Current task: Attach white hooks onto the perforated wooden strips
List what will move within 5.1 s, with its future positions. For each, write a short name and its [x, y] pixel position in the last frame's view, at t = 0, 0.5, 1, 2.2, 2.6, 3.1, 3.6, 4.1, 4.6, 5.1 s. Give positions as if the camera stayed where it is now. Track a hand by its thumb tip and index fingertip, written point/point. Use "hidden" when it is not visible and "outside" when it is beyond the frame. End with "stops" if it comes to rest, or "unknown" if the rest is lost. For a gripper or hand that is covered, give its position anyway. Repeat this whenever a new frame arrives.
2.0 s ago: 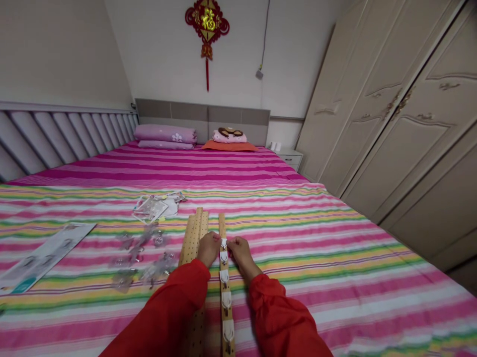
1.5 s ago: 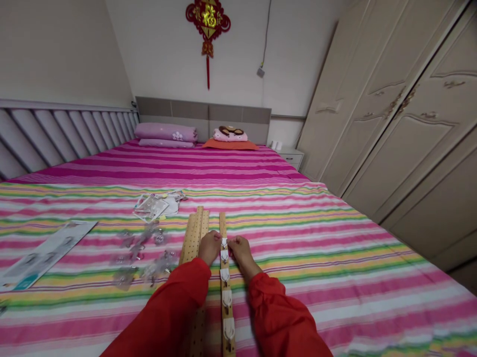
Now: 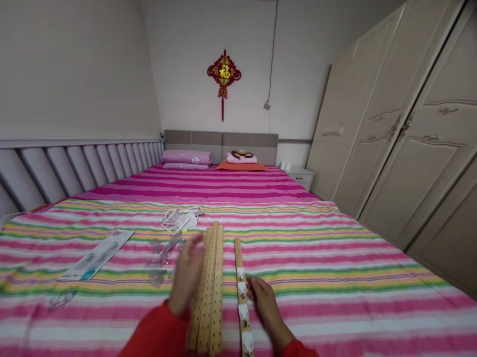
clear adhesive hook: [157, 262] [157, 257] [157, 253] [235, 291] [241, 278] [240, 256] [240, 257] stops
right hand: [251, 276]/[246, 284] [252, 280]/[247, 283] [252, 281]/[247, 283] [238, 287]/[236, 289] [246, 271]/[245, 274] [243, 251]/[245, 255] [244, 254]/[244, 256] stops

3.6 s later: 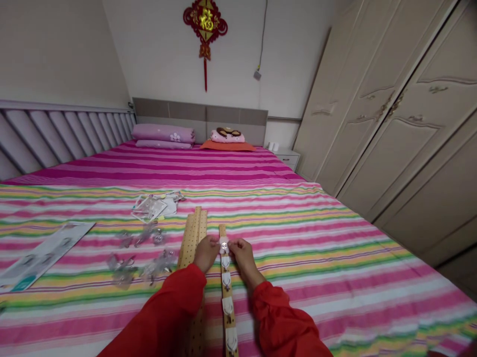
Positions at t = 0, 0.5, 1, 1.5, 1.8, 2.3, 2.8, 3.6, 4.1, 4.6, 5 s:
clear adhesive hook: hidden hidden hidden hidden [149, 272] [149, 272] [146, 274] [148, 270] [195, 281] [215, 289] [217, 291]
left hand: [220, 245]/[220, 242] [218, 247]/[220, 244] [217, 248]/[222, 242] [219, 249]/[226, 245] [219, 250]/[223, 242] [151, 291]/[150, 286] [153, 283]/[147, 290] [137, 281]/[131, 283] [192, 297]/[184, 303] [214, 301]/[211, 298] [216, 300]/[214, 275]
right hand: [229, 243]/[229, 245] [228, 244]/[229, 246] [229, 245]/[229, 246] [228, 245]/[229, 245] [231, 245]/[232, 250] [240, 278]/[240, 274] [240, 279]/[240, 275] [240, 279]/[240, 276] [224, 290]/[224, 287] [218, 296]/[222, 291] [223, 291]/[226, 289]

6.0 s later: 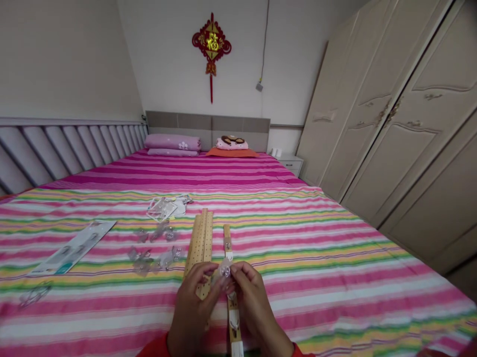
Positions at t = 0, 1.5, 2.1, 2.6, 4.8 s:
clear adhesive hook: [225, 272] [226, 275] [227, 252] [227, 230] [227, 232]
left hand: [222, 277]/[219, 268] [220, 286]/[218, 269] [227, 249]/[223, 248] [227, 227]/[223, 227] [217, 234]/[218, 232]
right hand: [231, 264]/[230, 273] [231, 268]/[232, 267] [231, 250]/[232, 255] [231, 228]/[233, 230] [237, 238]/[237, 241]

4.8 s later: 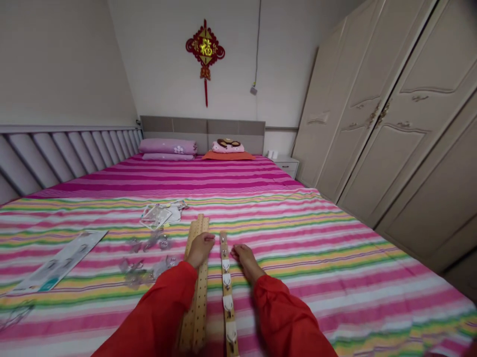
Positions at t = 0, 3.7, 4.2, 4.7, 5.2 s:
perforated wooden strip: [202, 279] [202, 279] [202, 278] [209, 280] [216, 283]
clear adhesive hook: hidden [159, 275] [162, 285] [161, 285] [166, 294]
left hand: [213, 241]/[214, 239] [163, 282]/[163, 280] [162, 299]/[162, 296] [161, 300]/[161, 296] [164, 303]/[162, 294]

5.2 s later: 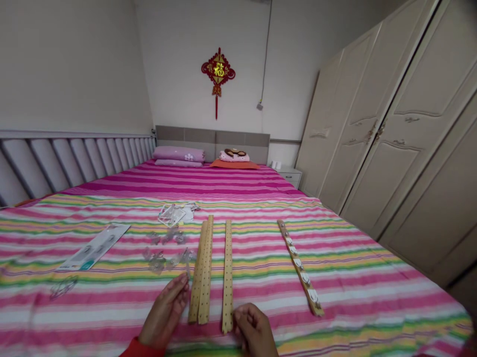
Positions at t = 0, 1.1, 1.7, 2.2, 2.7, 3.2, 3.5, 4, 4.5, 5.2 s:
clear adhesive hook: [189, 275] [227, 295] [231, 305] [235, 305] [232, 303] [229, 305] [229, 307] [229, 308] [229, 310] [228, 313]
right hand: [237, 309]/[236, 320] [238, 295]/[237, 288] [235, 304]/[237, 312] [242, 298]/[243, 306] [235, 296]/[238, 300] [231, 297]/[236, 301] [232, 297]/[235, 301] [232, 296]/[236, 302] [234, 298]/[236, 307] [229, 308]/[235, 316]

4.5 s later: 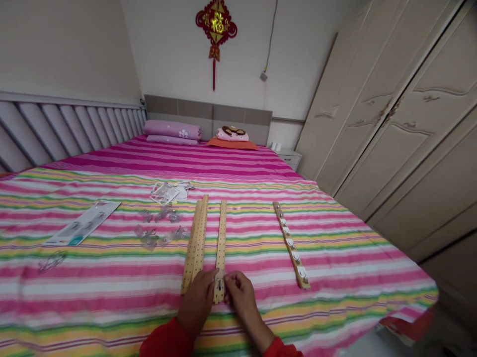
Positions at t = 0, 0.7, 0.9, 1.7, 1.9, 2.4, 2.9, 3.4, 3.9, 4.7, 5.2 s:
clear adhesive hook: hidden [177, 234] [177, 234] [180, 228] [171, 222] [175, 233] [219, 281] [221, 275] [222, 269] [222, 258] [222, 257]
left hand: [213, 282]/[220, 270] [212, 285]/[221, 279] [210, 274]/[219, 269] [177, 224]/[179, 225] [171, 221]/[171, 219] [172, 237]/[172, 230] [216, 284]/[218, 282] [224, 293]/[227, 296] [221, 268]/[216, 263] [218, 254]/[220, 250] [216, 254]/[220, 251]
right hand: [225, 274]/[227, 281] [220, 282]/[226, 288] [223, 280]/[225, 288] unknown

